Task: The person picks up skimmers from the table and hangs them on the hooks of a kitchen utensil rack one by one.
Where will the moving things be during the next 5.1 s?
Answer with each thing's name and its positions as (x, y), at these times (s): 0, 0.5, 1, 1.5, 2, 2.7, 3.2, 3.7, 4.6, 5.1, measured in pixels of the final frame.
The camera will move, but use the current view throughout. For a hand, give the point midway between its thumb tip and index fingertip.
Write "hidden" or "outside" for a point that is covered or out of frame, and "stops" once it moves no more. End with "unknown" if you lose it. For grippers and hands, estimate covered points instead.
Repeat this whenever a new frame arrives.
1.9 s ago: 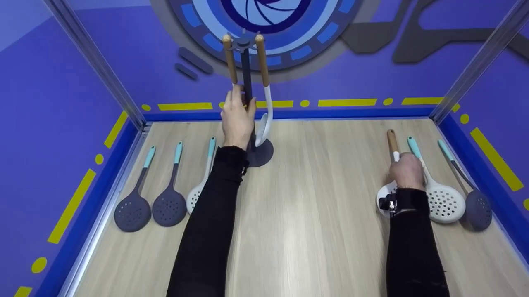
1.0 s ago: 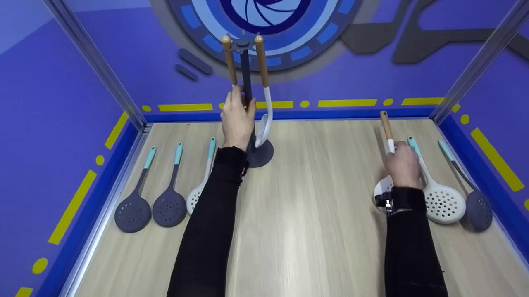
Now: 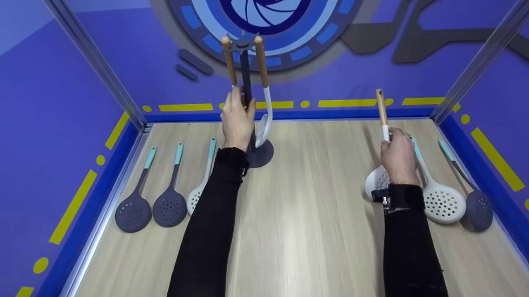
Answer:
white skimmer with wooden handle: (387, 139) (381, 133) (372, 130) (364, 126) (355, 121) (343, 114) (337, 108) (330, 103) (316, 93) (311, 88)
right hand: (388, 137) (382, 131) (374, 127) (366, 124) (358, 121) (347, 114) (340, 109) (333, 104) (320, 95) (314, 91)

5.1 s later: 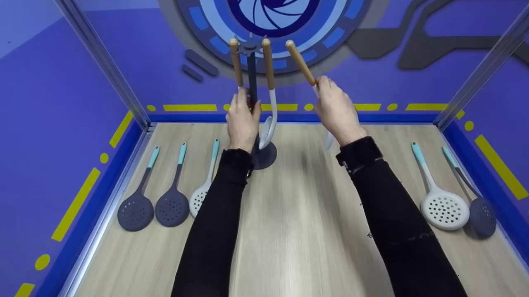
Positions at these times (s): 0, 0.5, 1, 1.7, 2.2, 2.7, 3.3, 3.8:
white skimmer with wooden handle: (317, 91) (311, 86) (307, 79) (302, 75) (300, 74) (297, 78) (293, 84) (288, 87)
right hand: (319, 94) (313, 88) (309, 80) (304, 75) (302, 78) (300, 84) (295, 87) (289, 90)

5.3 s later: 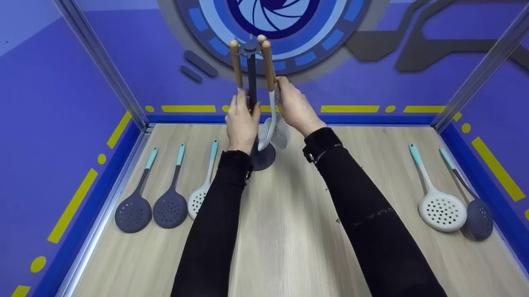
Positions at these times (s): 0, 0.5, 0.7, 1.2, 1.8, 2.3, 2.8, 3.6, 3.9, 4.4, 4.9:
right hand: (277, 90) (275, 90) (274, 92) (277, 98) (282, 99) (294, 98) (309, 100) (331, 107) (339, 114) (352, 121) (366, 130)

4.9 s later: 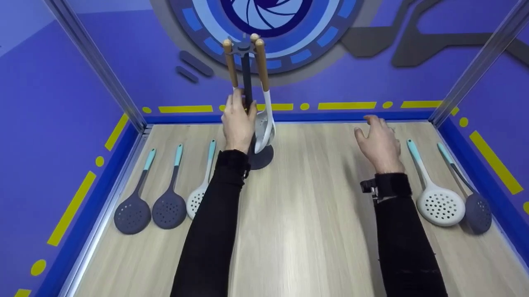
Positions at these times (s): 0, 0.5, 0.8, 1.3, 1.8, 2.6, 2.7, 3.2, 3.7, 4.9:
white skimmer with turquoise handle: (429, 182) (429, 182) (429, 182) (429, 182) (429, 182) (429, 183) (429, 183) (428, 182) (421, 176) (410, 160)
right hand: (362, 126) (377, 132) (386, 137) (396, 144) (406, 150) (415, 161) (415, 163) (417, 163) (412, 163) (408, 153)

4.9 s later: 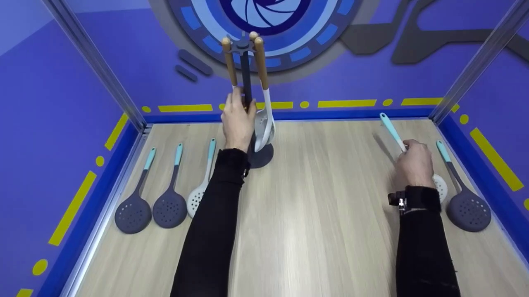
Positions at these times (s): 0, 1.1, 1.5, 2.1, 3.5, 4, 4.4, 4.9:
white skimmer with turquoise handle: (410, 158) (393, 145) (386, 141) (373, 135) (347, 122) (338, 116) (333, 112) (323, 108)
right hand: (408, 150) (392, 139) (386, 135) (374, 131) (347, 118) (340, 112) (334, 110) (324, 106)

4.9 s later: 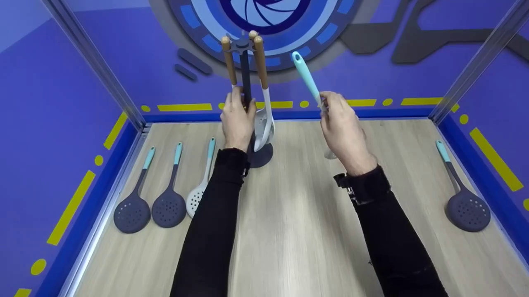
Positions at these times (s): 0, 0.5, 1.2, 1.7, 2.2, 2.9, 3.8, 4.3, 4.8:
white skimmer with turquoise handle: (322, 108) (315, 103) (304, 98) (300, 96) (297, 97) (293, 98) (287, 99) (283, 101) (277, 103)
right hand: (323, 106) (315, 100) (304, 96) (299, 93) (297, 93) (293, 95) (287, 96) (283, 98) (280, 100)

